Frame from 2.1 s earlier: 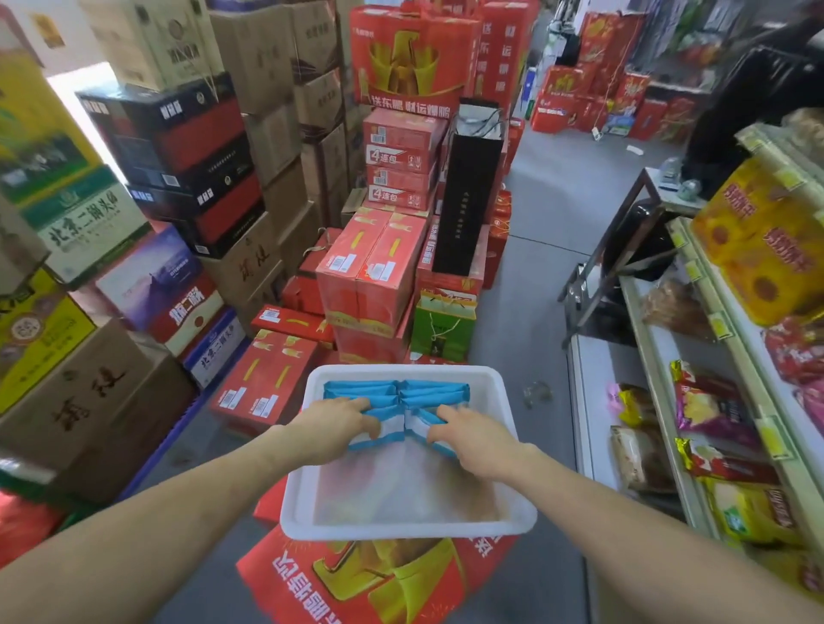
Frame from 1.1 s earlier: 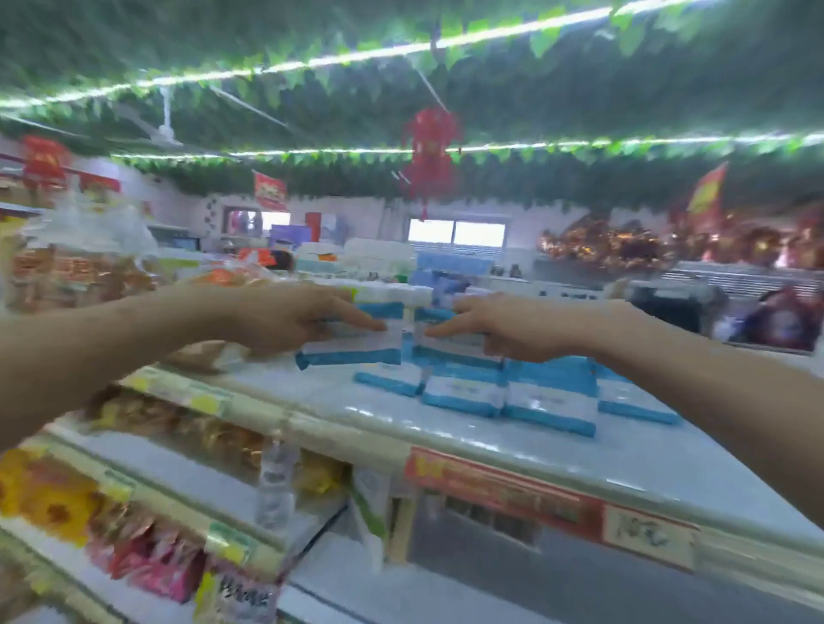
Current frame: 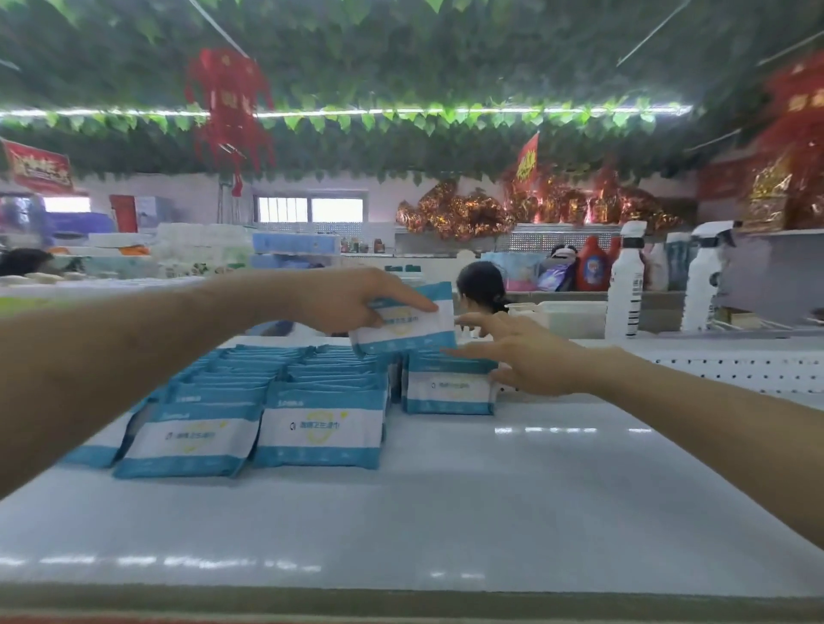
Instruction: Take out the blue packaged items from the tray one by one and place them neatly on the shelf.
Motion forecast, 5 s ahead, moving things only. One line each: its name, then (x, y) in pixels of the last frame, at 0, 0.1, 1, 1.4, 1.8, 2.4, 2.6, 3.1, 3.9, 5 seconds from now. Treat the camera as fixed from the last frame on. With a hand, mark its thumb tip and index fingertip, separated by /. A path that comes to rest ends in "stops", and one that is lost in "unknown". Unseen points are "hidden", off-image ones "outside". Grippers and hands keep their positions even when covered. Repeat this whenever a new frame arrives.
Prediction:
blue and white wipes pack: (404, 322) (433, 331) (445, 412) hidden hidden hidden hidden hidden hidden hidden
blue and white wipes pack: hidden hidden hidden hidden hidden hidden hidden hidden outside (451, 390)
left hand: (379, 320)/(434, 309) (404, 329)/(458, 319) (264, 373)/(299, 345) unknown
right hand: (483, 379)/(442, 350) (517, 373)/(474, 344) (354, 364)/(291, 350) unknown

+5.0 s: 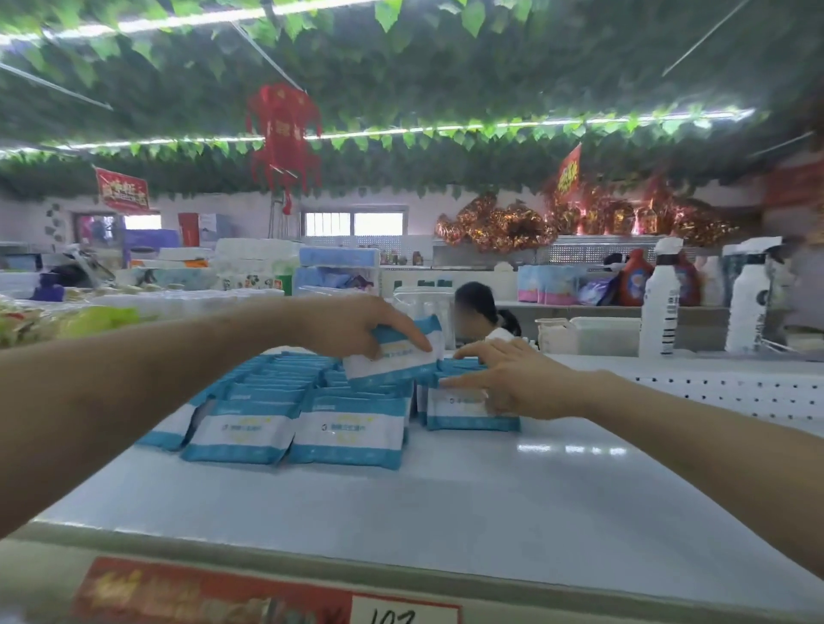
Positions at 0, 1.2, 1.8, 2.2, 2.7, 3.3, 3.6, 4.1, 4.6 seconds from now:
blue and white wipes pack: (394, 354) hidden hidden hidden hidden hidden hidden (442, 421) (442, 421)
blue and white wipes pack: hidden hidden hidden hidden hidden hidden outside (384, 394) (505, 414)
blue and white wipes pack: hidden hidden hidden hidden hidden hidden hidden (220, 414) (406, 364)
left hand: (378, 346)/(431, 345) outside unknown
right hand: (485, 401)/(444, 377) outside unknown

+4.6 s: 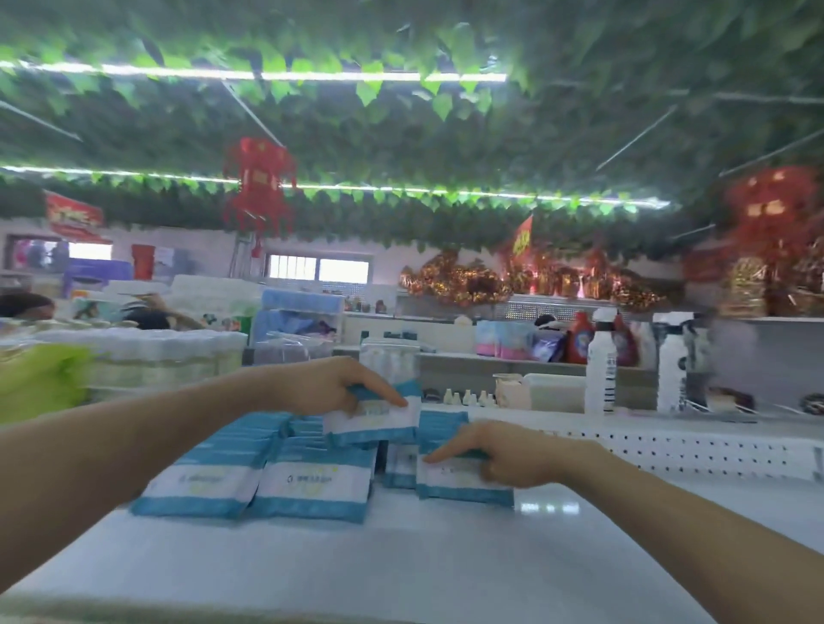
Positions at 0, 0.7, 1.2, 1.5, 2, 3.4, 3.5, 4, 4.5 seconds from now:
blue and white wipes pack: (373, 416) (422, 462) (417, 470) stops
left hand: (351, 402)/(405, 400) (404, 448)/(450, 451) (359, 451)/(383, 435) outside unknown
right hand: (487, 465)/(425, 455) (524, 419)/(499, 405) (415, 408)/(388, 407) outside unknown

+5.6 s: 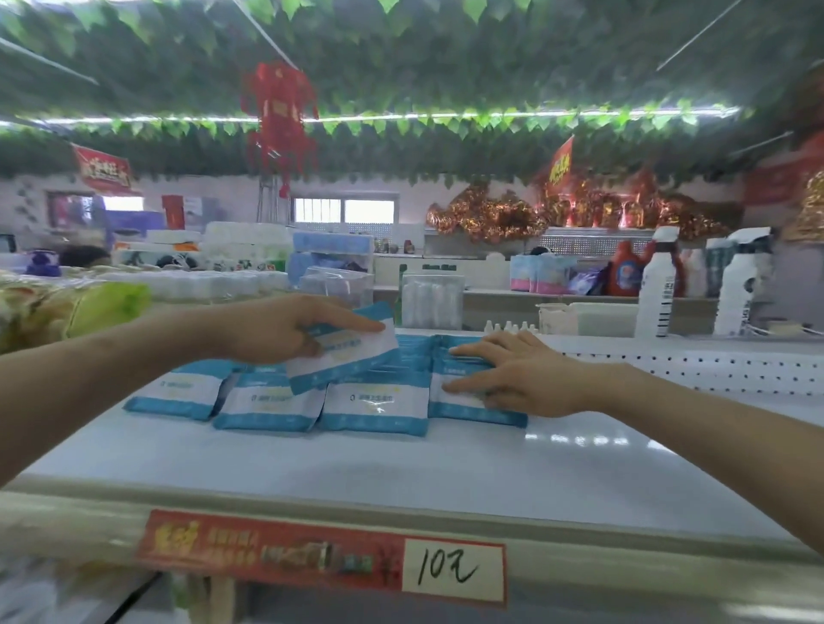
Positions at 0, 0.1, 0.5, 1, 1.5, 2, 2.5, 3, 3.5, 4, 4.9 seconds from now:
blue and white wipes pack: (476, 391) (477, 393) (484, 411) hidden hidden hidden hidden hidden hidden hidden hidden
blue and white wipes pack: (342, 350) (363, 352) (468, 375) (484, 402) (482, 395) (484, 391) (478, 390) (478, 391) (477, 392) (474, 402) (474, 402)
left hand: (318, 347)/(386, 323) (338, 350)/(404, 327) (445, 367)/(507, 349) (461, 387)/(491, 340) (469, 420)/(470, 345) (472, 413)/(472, 347) (475, 417)/(474, 349) (474, 414)/(477, 349) (482, 413)/(478, 347) (426, 368)/(425, 317) (357, 416)/(377, 341)
right hand: (484, 397)/(446, 380) (489, 398)/(452, 371) (551, 358)/(526, 322) (551, 354)/(538, 306) (492, 423)/(496, 334) (495, 415)/(503, 330) (484, 413)/(503, 327) (488, 414)/(509, 339) (484, 401)/(501, 330) (461, 374)/(477, 300) (376, 419)/(388, 340)

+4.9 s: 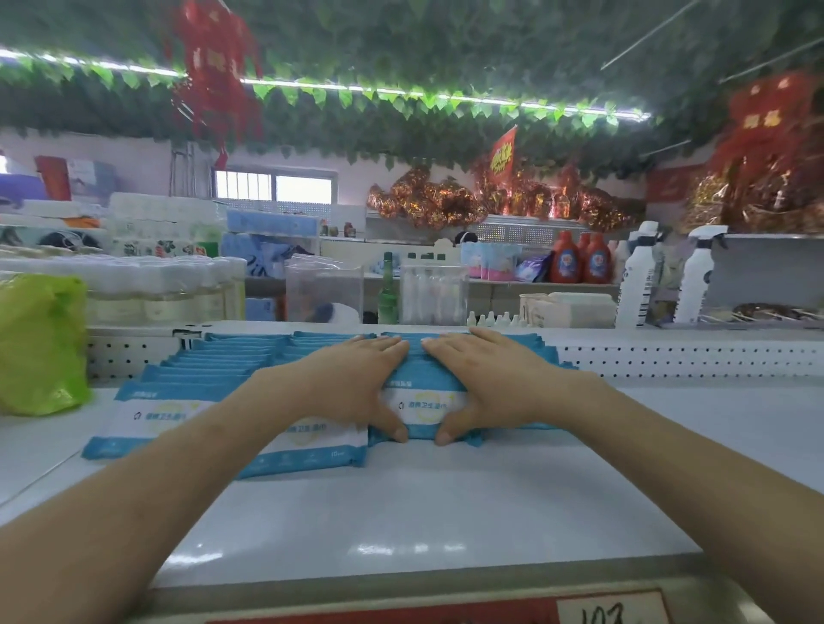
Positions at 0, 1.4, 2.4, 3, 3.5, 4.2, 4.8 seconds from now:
blue and white wipes pack: (306, 441) (306, 441) (306, 441) (306, 441) (319, 401) (304, 406) (304, 413)
blue and white wipes pack: (148, 422) (148, 422) (148, 422) (148, 422) (148, 422) (148, 422) (190, 403)
left hand: (408, 434)/(409, 343) (407, 350)/(416, 322) (434, 407)/(437, 352) (311, 417)/(324, 342) (307, 430)/(324, 339) (273, 424)/(305, 327) (169, 437)/(201, 339)
right hand: (433, 437)/(425, 342) (445, 410)/(424, 391) (548, 403)/(519, 394) (390, 402)/(378, 335) (335, 427)/(342, 356) (338, 431)/(336, 339) (209, 436)/(246, 373)

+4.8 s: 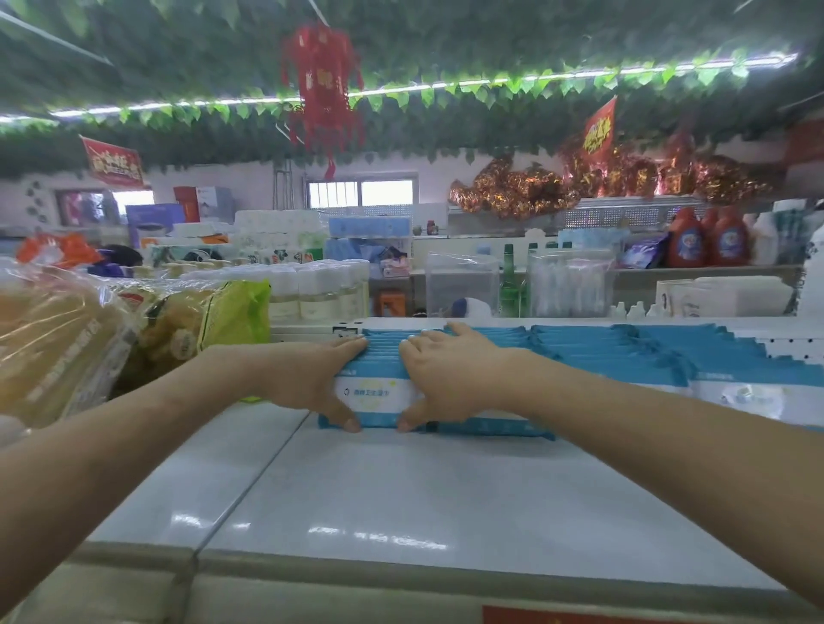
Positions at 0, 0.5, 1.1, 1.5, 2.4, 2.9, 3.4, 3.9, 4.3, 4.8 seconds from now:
blue and white wipes pack: (624, 412) (624, 412) (624, 412) (624, 412) (624, 412) (624, 412) (629, 404) (627, 398) (636, 405) (590, 379)
blue and white wipes pack: (496, 413) (496, 413) (499, 400) (500, 401) (498, 394) (498, 394) (500, 394) (502, 392) (522, 394) (496, 391)
blue and white wipes pack: (376, 395) (386, 391) (389, 391) (388, 389) (383, 393) (388, 395) (387, 391) (387, 386) (387, 382) hidden
left hand: (363, 426)/(370, 335) (352, 414)/(362, 318) (393, 407)/(392, 328) (358, 391)/(353, 322) (350, 377)/(346, 332) (359, 411)/(363, 345) (490, 410)/(490, 341) (496, 412)/(496, 339) (545, 407)/(540, 328) (473, 415)/(464, 334)
right hand: (399, 426)/(416, 368) (438, 401)/(442, 328) (498, 424)/(473, 337) (524, 417)/(486, 386) (393, 397)/(342, 381) (414, 377)/(370, 352) (635, 408)/(588, 369) (636, 405)/(599, 382) (672, 422)/(623, 364) (608, 380)/(582, 369)

